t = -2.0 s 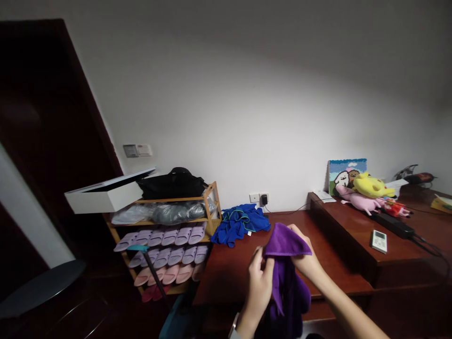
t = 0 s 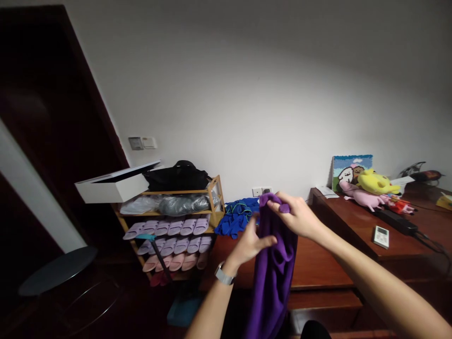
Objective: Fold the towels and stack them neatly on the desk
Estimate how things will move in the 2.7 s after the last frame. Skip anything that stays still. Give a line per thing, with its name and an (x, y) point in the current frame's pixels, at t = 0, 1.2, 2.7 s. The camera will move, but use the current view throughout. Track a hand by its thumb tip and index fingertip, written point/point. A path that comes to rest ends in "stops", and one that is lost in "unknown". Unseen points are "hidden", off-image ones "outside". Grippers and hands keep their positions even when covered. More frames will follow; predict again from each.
purple towel: (274, 264) (283, 259) (281, 264)
left hand: (277, 242)/(270, 216) (226, 226)/(228, 227) (355, 285)/(356, 286)
right hand: (269, 204)/(278, 212) (339, 218)/(340, 221) unknown

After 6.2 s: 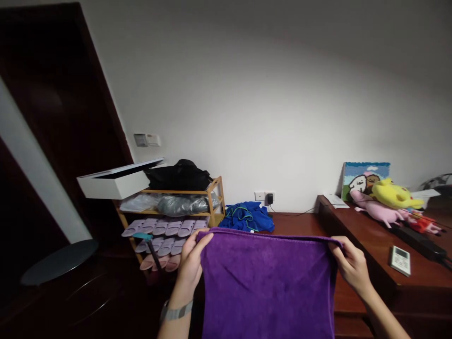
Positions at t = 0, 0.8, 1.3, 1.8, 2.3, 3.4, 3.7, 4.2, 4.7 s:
purple towel: (268, 285) (284, 265) (281, 260) (290, 277) (279, 276) (280, 269) (277, 269) (280, 267) (277, 269)
left hand: (212, 237)/(207, 235) (252, 222)/(249, 225) (267, 264)/(268, 253) (278, 270)/(280, 260) (262, 270)/(261, 261) (270, 243)/(268, 236) (264, 239)/(263, 233) (275, 246)/(275, 238) (291, 276)/(290, 261)
right hand: (333, 247)/(329, 247) (308, 221)/(307, 228) (298, 273)/(301, 262) (307, 268)/(309, 259) (292, 252)/(292, 245) (297, 245)/(298, 238) (296, 245)/(297, 238) unknown

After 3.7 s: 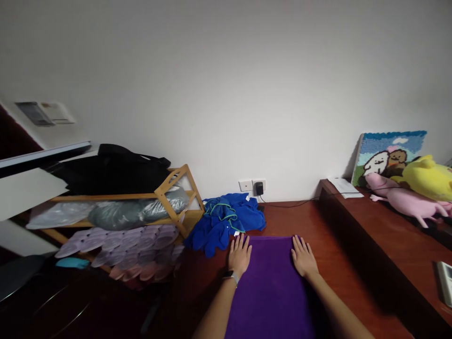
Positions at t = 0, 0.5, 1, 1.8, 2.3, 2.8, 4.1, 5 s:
purple towel: (268, 285) (272, 285) (267, 292) (272, 299) (270, 296) (268, 272) (264, 290) (272, 298)
left hand: (250, 247)/(249, 236) (265, 254)/(265, 242) (286, 306)/(286, 283) (252, 295)/(248, 275) (249, 281)/(248, 264) (254, 251)/(251, 239) (287, 337)/(289, 307) (250, 293)/(250, 272)

